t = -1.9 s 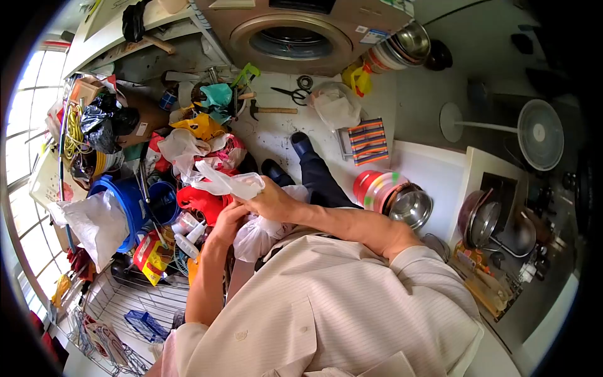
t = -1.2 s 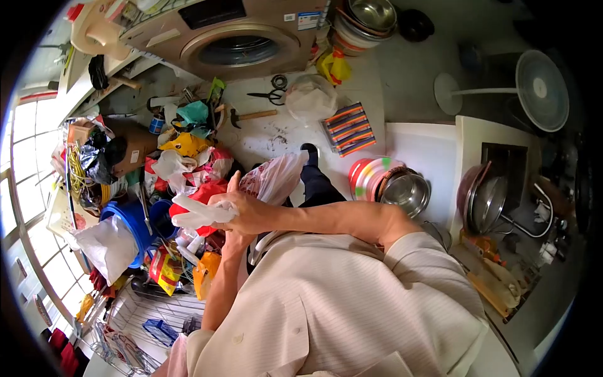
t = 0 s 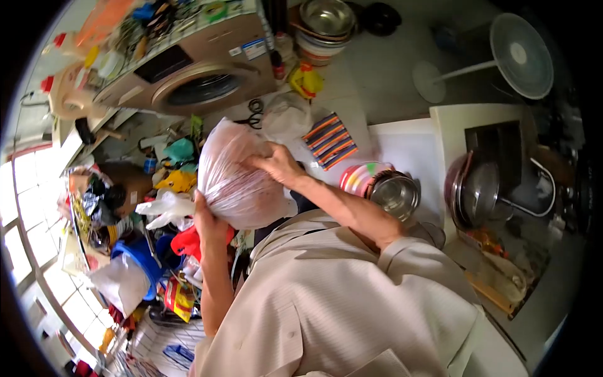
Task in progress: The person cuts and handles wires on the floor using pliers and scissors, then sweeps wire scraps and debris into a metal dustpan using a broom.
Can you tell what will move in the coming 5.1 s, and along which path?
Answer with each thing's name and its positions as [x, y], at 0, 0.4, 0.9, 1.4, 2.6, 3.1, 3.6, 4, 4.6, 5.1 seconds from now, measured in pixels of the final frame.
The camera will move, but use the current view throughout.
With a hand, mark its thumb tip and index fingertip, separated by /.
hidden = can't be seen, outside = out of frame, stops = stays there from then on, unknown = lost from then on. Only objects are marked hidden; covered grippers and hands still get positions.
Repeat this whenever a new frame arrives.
white plastic bag with red print: [237, 177] [238, 180] [235, 164] [215, 167] [255, 184] [262, 179] [305, 173] [379, 126] [457, 121] [454, 120]
left hand: [198, 191]/[209, 180] [198, 188]/[210, 177] [199, 163]/[207, 159] [245, 172]/[241, 163] [254, 182]/[264, 182] [247, 205]/[253, 185] [277, 185]/[279, 182] [340, 138]/[338, 127] [307, 174]/[306, 164] [250, 189]/[249, 192]
right hand: [250, 161]/[252, 153] [252, 162]/[254, 157] [293, 148]/[293, 148] [215, 191]/[212, 152] [238, 242]/[236, 239] [299, 180]/[309, 153] [321, 175]/[330, 156] [399, 138]/[404, 134] [460, 135]/[457, 140] [454, 138]/[443, 144]

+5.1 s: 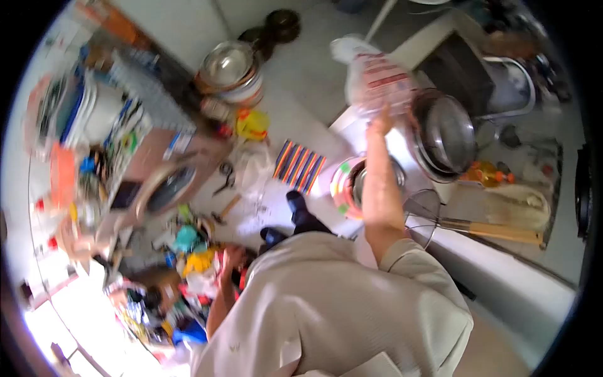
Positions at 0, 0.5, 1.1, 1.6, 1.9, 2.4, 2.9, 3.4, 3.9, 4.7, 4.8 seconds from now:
plain white plastic bag: [253, 167] [253, 167] [248, 164] [231, 227] [240, 250] [251, 269] [271, 264] [240, 274] [207, 294] [217, 294] [211, 291]
left hand: [243, 247]/[244, 249] [260, 252]/[259, 250] [263, 263]/[264, 263] [229, 249]/[237, 245] [240, 259]/[245, 255] [251, 290]/[258, 287] [271, 301]/[271, 300] [222, 315]/[216, 310] [213, 323]/[211, 321] [213, 310]/[209, 311] [206, 304]/[202, 305]
right hand: [385, 102]/[382, 112] [298, 202]/[303, 206] [245, 182]/[246, 183] [233, 257]/[236, 257] [262, 296]/[265, 293] [260, 255]/[269, 251] [258, 257]/[264, 251] [228, 265]/[237, 268] [255, 255]/[259, 255] [257, 251]/[259, 249] [259, 245]/[262, 243]

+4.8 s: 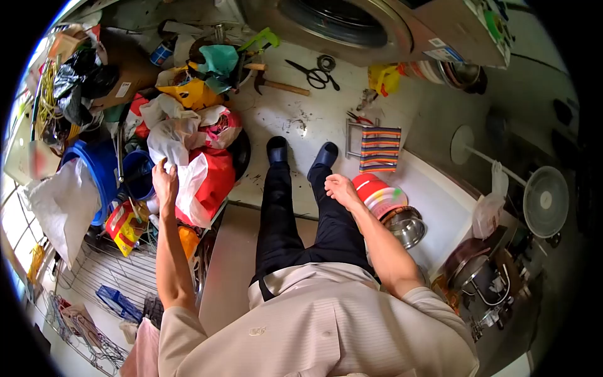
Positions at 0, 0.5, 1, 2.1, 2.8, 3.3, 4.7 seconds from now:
striped folding stool: [380, 150] [380, 150] [380, 148] [373, 165] stops
small clear plastic packet: [367, 98] [367, 98] [367, 98] [367, 98] [367, 98] [363, 99] [353, 106]
left hand: [175, 167]/[166, 160] [267, 180]/[260, 170] [328, 111]/[324, 104] [321, 104]/[324, 95] [325, 111]/[328, 102] [325, 118]/[328, 109] [323, 119]/[326, 111]
right hand: [327, 182]/[326, 181] [363, 166]/[364, 166] [365, 140]/[372, 128] [359, 113]/[362, 111] [353, 107]/[353, 105] [363, 106]/[364, 105] [356, 102]/[356, 101]

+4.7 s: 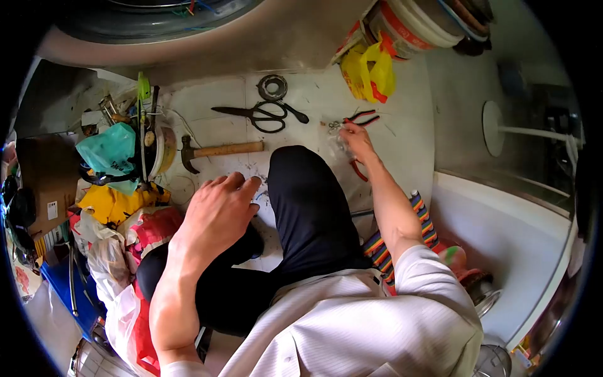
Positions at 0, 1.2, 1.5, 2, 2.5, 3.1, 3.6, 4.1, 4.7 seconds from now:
red-handled pliers: [356, 168] [356, 168] [356, 168] [356, 168] [356, 168] [356, 168] [338, 165] [316, 163] [166, 180]
red and black pliers: [356, 120] [356, 120] [356, 120] [356, 120] [356, 120] [354, 122] [338, 152] [292, 148] [163, 179]
left hand: [252, 207]/[254, 183] [230, 162]/[229, 137] [218, 154]/[217, 131] [244, 178]/[241, 157] [247, 194]/[247, 165] [246, 212]/[245, 183] [230, 225]/[226, 198] [224, 228]/[222, 213] [192, 232]/[186, 223]

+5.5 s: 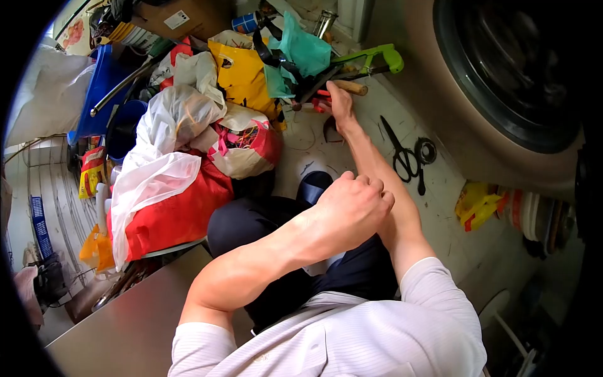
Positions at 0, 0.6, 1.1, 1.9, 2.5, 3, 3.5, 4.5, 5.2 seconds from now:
wooden-handled claw hammer: [332, 132] [332, 132] [353, 144] [322, 100] [300, 104] stops
black tape roll: [425, 151] [425, 151] [425, 151] [425, 151] [425, 151] [422, 153] [414, 155] [324, 68] hidden
left hand: [368, 214]/[374, 204] [368, 238]/[375, 226] [378, 248]/[384, 235] [419, 242]/[426, 234] [386, 259]/[398, 243] [376, 256]/[380, 244] [382, 255]/[384, 245] [380, 246]/[381, 237] [387, 251]/[391, 240]
right hand: [330, 81]/[321, 87] [356, 162]/[358, 158] [364, 166]/[370, 161] [310, 104]/[311, 116] [422, 167]/[425, 164] [419, 167]/[426, 156] [415, 168]/[417, 156] [339, 65]/[337, 64] [391, 136]/[393, 134]

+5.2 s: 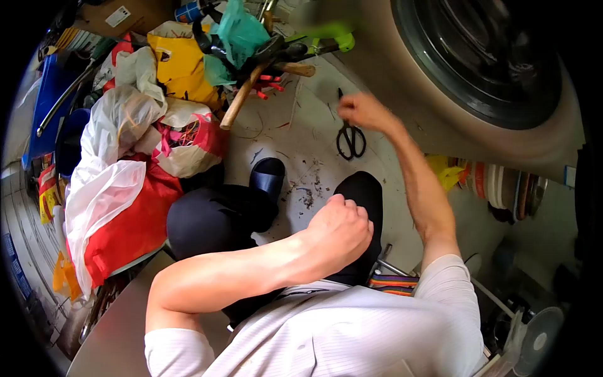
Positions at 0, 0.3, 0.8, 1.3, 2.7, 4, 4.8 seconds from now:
black scissors: [349, 131] [346, 126] [346, 122] [303, 94] hidden hidden hidden
yellow plastic bag with red handles: [445, 174] [445, 174] [445, 174] [445, 174] [464, 189] [388, 171] [399, 111]
left hand: [349, 239]/[351, 227] [346, 247]/[348, 235] [344, 243]/[346, 232] [350, 234]/[350, 225] [367, 243]/[374, 230] [364, 235]/[373, 222] [366, 237]/[362, 232]
right hand: [341, 116]/[344, 114] [350, 146]/[359, 139] [351, 143]/[357, 139] [325, 107]/[330, 105] [429, 180]/[437, 177] [376, 178]/[382, 178] [419, 128]/[415, 114]

